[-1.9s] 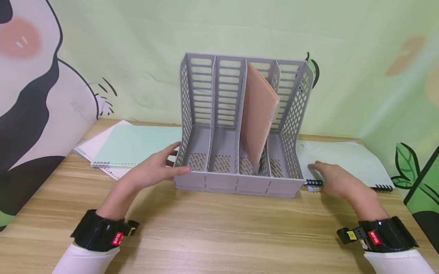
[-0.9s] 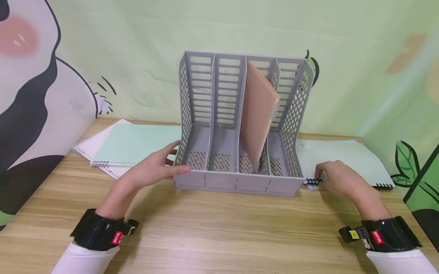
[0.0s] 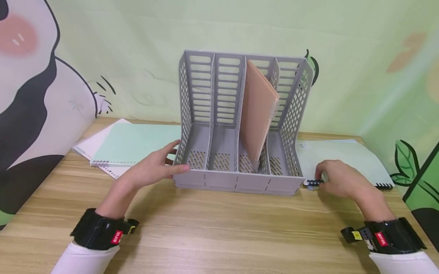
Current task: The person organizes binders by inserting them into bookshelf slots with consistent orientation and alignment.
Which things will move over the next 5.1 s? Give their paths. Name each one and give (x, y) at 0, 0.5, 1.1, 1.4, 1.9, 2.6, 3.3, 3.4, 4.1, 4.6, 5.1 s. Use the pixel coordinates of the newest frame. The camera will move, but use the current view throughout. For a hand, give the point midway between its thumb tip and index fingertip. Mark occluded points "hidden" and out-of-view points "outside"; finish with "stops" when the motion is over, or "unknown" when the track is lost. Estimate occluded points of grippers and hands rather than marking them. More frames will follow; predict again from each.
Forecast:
right hand: (308, 180) (308, 182) (307, 177) (307, 177) (309, 178) (308, 177) (307, 175) (307, 174) (309, 171) (312, 167) (311, 163)

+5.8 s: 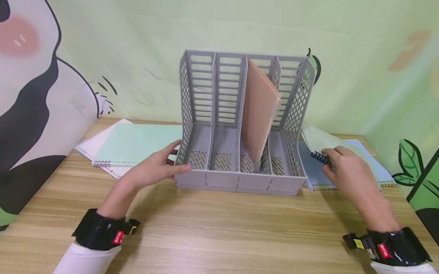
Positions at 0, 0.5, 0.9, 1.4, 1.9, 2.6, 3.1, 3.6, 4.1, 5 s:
pale green notebook with black rings: (338, 145) (331, 140) (326, 131) (329, 121) (334, 123) (342, 130) (348, 130) (351, 130) (355, 129) (358, 129)
right hand: (313, 157) (316, 151) (320, 144) (328, 140) (334, 137) (346, 135) (354, 139) (357, 141) (363, 142) (368, 141)

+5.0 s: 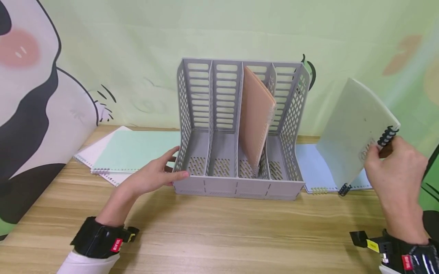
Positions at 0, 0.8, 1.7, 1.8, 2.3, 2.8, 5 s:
pale green notebook with black rings: (354, 132) (352, 131) (349, 127) (348, 126) (346, 123) (344, 123) (367, 121)
right hand: (364, 144) (364, 143) (363, 140) (363, 140) (362, 139) (360, 142) (399, 140)

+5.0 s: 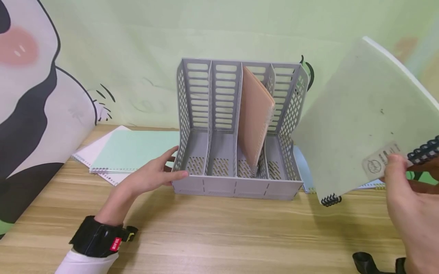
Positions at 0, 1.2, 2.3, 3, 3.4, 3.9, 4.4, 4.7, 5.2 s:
pale green notebook with black rings: (364, 122) (318, 100) (298, 102) (287, 109) (285, 116) (282, 120) (280, 120) stops
right hand: (395, 140) (336, 121) (308, 117) (294, 118) (291, 121) (286, 125) (282, 130) (278, 133) (273, 134)

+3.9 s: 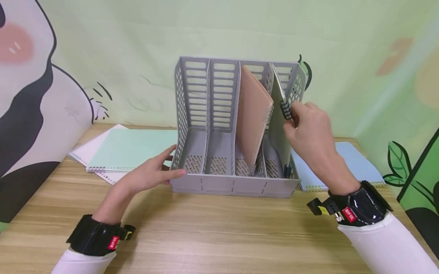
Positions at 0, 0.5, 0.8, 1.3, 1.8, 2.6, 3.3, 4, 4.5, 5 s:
right hand: (283, 124) (279, 129) (275, 132) (271, 133) (270, 138) (287, 142) (297, 161) (299, 175) (304, 178) (303, 180)

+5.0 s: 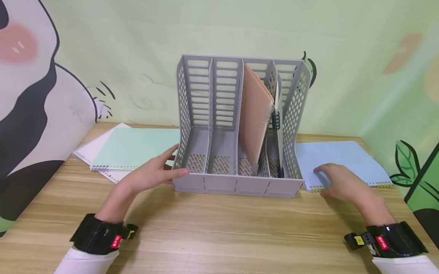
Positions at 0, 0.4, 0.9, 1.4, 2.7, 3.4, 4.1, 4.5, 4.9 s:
blue spiral notebook: (342, 162) (343, 163) (344, 163) (343, 162) (342, 160) (343, 157) (341, 154) (340, 152) (341, 149)
right hand: (307, 180) (306, 180) (306, 181) (305, 182) (309, 175) (311, 169) (312, 163) (312, 161) (316, 158)

